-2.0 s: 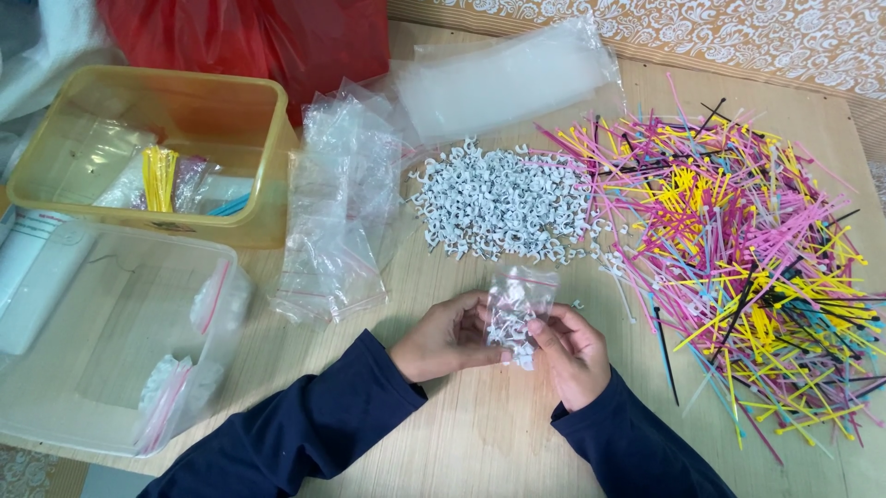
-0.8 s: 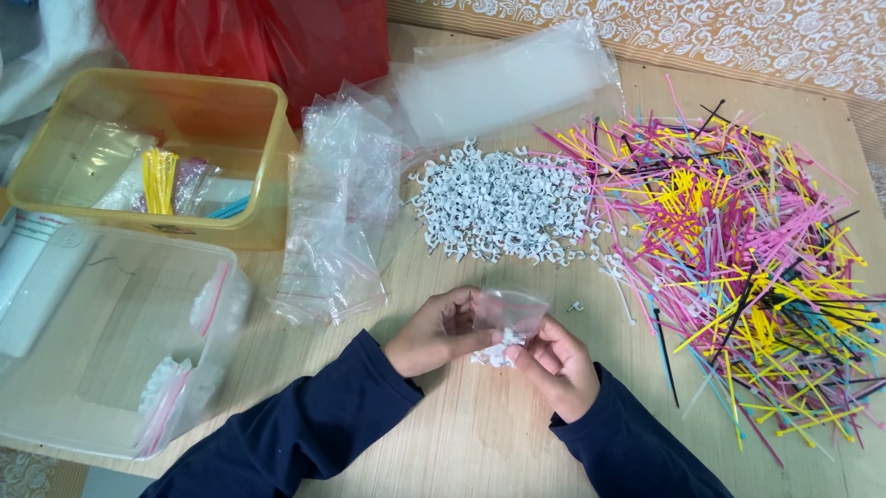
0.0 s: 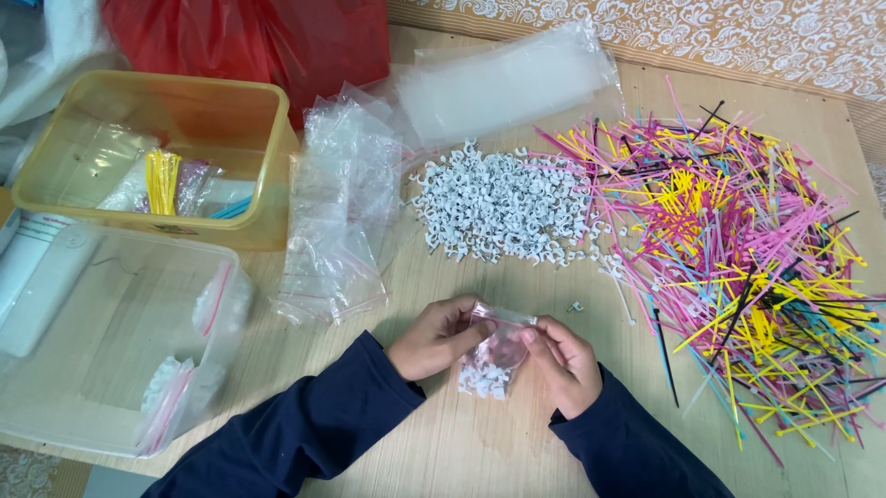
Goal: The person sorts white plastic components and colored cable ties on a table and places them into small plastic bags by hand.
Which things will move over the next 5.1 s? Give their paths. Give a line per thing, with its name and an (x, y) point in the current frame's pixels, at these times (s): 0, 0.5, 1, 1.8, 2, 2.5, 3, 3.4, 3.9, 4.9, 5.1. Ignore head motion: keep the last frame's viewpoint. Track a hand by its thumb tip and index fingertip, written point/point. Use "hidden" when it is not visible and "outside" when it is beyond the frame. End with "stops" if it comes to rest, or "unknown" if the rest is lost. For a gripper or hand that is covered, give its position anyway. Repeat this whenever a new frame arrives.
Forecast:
small zip bag of white clips: (493, 354) (493, 360) (497, 377) (491, 375) (490, 376) (446, 372) (243, 354) (166, 327) (238, 298) (219, 297) (219, 297)
left hand: (488, 330)/(491, 333) (483, 326)/(479, 333) (498, 342)/(491, 350) (487, 343)/(495, 348) (483, 349)/(492, 352) (404, 400)/(403, 394) (127, 442)/(120, 405) (68, 363)/(58, 349) (179, 346)/(166, 327) (147, 392)/(131, 375) (235, 407)/(208, 361)
right hand: (529, 339)/(520, 332) (527, 339)/(518, 336) (515, 348)/(514, 353) (521, 346)/(510, 345) (519, 350)/(506, 354) (471, 376)/(462, 362) (210, 382)/(172, 366) (104, 310)/(96, 323) (203, 279)/(203, 286) (189, 357)/(138, 337) (261, 372)/(207, 344)

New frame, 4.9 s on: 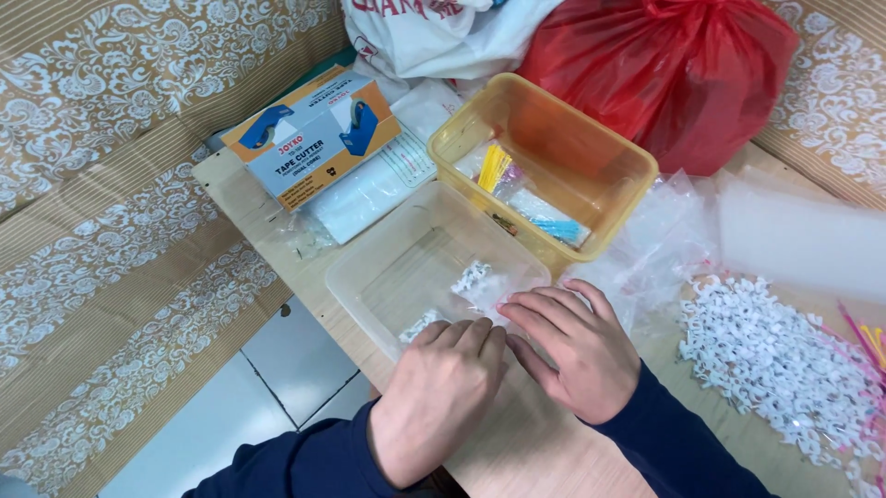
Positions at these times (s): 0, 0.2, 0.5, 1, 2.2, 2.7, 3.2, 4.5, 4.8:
left hand: (499, 357)/(489, 334) (542, 410)/(544, 360) (624, 463)/(642, 426) outside outside outside outside outside outside
right hand: (518, 343)/(502, 308) (565, 392)/(550, 346) (667, 450)/(666, 411) outside outside outside outside outside outside

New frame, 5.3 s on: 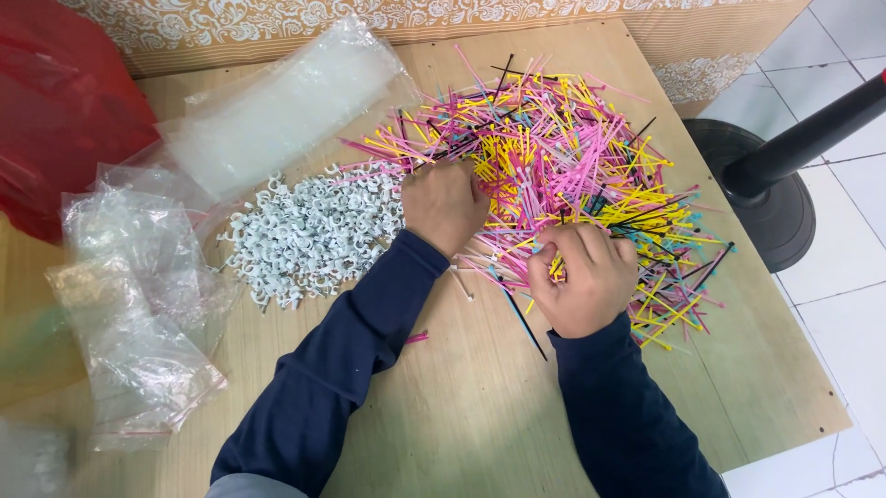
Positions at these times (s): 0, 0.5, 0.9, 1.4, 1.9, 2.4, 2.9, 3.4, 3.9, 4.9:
bunch of magenta cable ties: (414, 338) (414, 338) (363, 369) hidden hidden hidden (368, 372) (349, 386) (359, 380) (391, 359)
left hand: (473, 188)/(464, 191) (369, 313)/(367, 313) (344, 378)/(341, 366) (471, 296)/(470, 295) (499, 269)/(498, 274) (500, 247)/(505, 236) (369, 301)/(372, 311) (335, 394)/(332, 383) (437, 301)/(435, 290) (510, 239)/(501, 236)
right hand: (551, 245)/(539, 240) (452, 318)/(448, 311) (405, 364)/(399, 360) (530, 289)/(532, 285) (539, 289)/(543, 294) (526, 271)/(533, 265) (471, 302)/(463, 267) (411, 375)/(400, 360) (507, 287)/(511, 281) (528, 287)/(535, 279)

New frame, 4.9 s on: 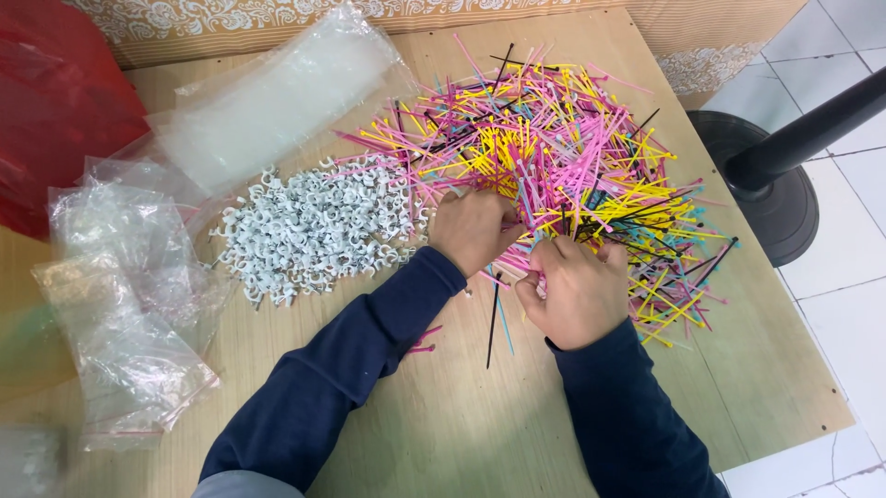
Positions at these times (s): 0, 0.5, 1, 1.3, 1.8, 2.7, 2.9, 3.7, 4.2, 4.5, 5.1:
bunch of magenta cable ties: (421, 342) (421, 342) (337, 395) (343, 390) (399, 360) (399, 360) (399, 360) (399, 360) (374, 381) (371, 370) (375, 368)
left hand: (513, 231)/(504, 227) (434, 231)/(431, 237) (315, 362)/(313, 365) (323, 385)/(317, 373) (473, 263)/(470, 254) (499, 227)/(490, 231) (479, 241)/(470, 244) (364, 273)/(368, 270) (336, 418)/(344, 404) (322, 408)/(316, 399) (277, 392)/(285, 390)
right hand: (533, 279)/(540, 271) (529, 266)/(531, 261) (424, 356)/(422, 352) (420, 368)/(416, 355) (526, 252)/(534, 245) (538, 226)/(539, 222) (529, 234)/(531, 232) (519, 265)/(522, 242) (428, 395)/(398, 369) (420, 389)/(399, 370) (413, 374)/(405, 333)

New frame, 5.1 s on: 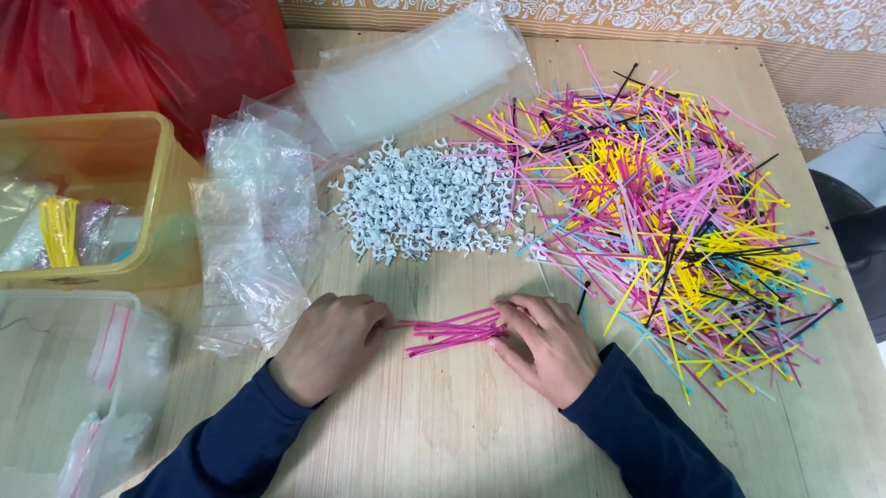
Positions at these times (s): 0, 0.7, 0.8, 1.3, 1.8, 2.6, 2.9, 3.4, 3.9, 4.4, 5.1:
bunch of magenta cable ties: (451, 332) (456, 328) (456, 328) (456, 328) (456, 328) (456, 328) (456, 328) (456, 328) (450, 331) (454, 330) (493, 324)
left hand: (376, 325)/(381, 326) (494, 279)/(501, 265) (520, 251)/(520, 243) (574, 222)/(561, 225) (496, 214)/(493, 213) (496, 270)/(493, 264) (569, 219)/(563, 213) (555, 208)/(548, 219) (429, 293)/(421, 308) (430, 309)/(411, 320) (578, 224)/(568, 225)
right hand: (496, 340)/(496, 301) (576, 291)/(580, 278) (591, 288)/(599, 280) (592, 279)/(601, 277) (593, 273)/(588, 269) (576, 265)/(576, 257) (598, 249)/(597, 240) (611, 242)/(606, 240) (519, 320)/(510, 316) (495, 339)/(491, 319) (595, 239)/(598, 230)

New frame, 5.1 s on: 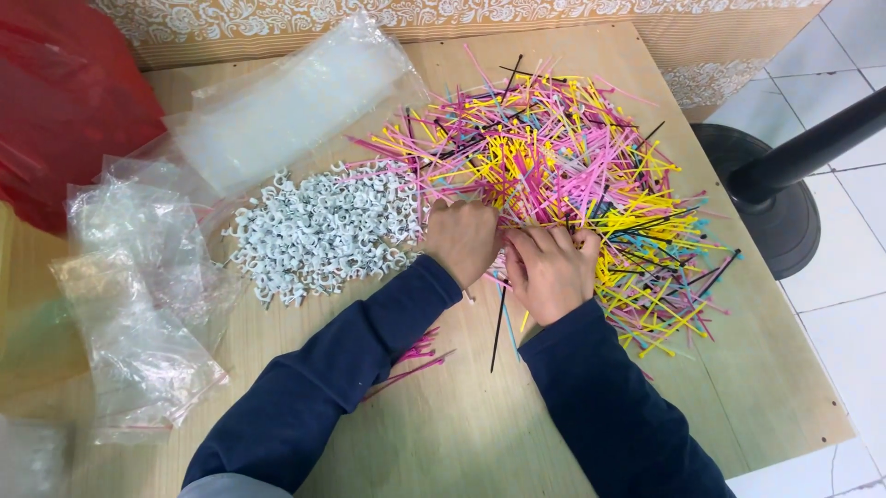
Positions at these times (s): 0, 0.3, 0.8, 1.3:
bunch of magenta cable ties: (413, 351) (413, 351) (382, 377) (369, 385)
left hand: (493, 227)/(484, 229) (476, 246)/(474, 258) (331, 352)/(326, 371) (330, 358)/(324, 334)
right hand: (507, 243)/(508, 233) (506, 246)/(502, 236) (434, 360)/(426, 349) (412, 357)/(401, 328)

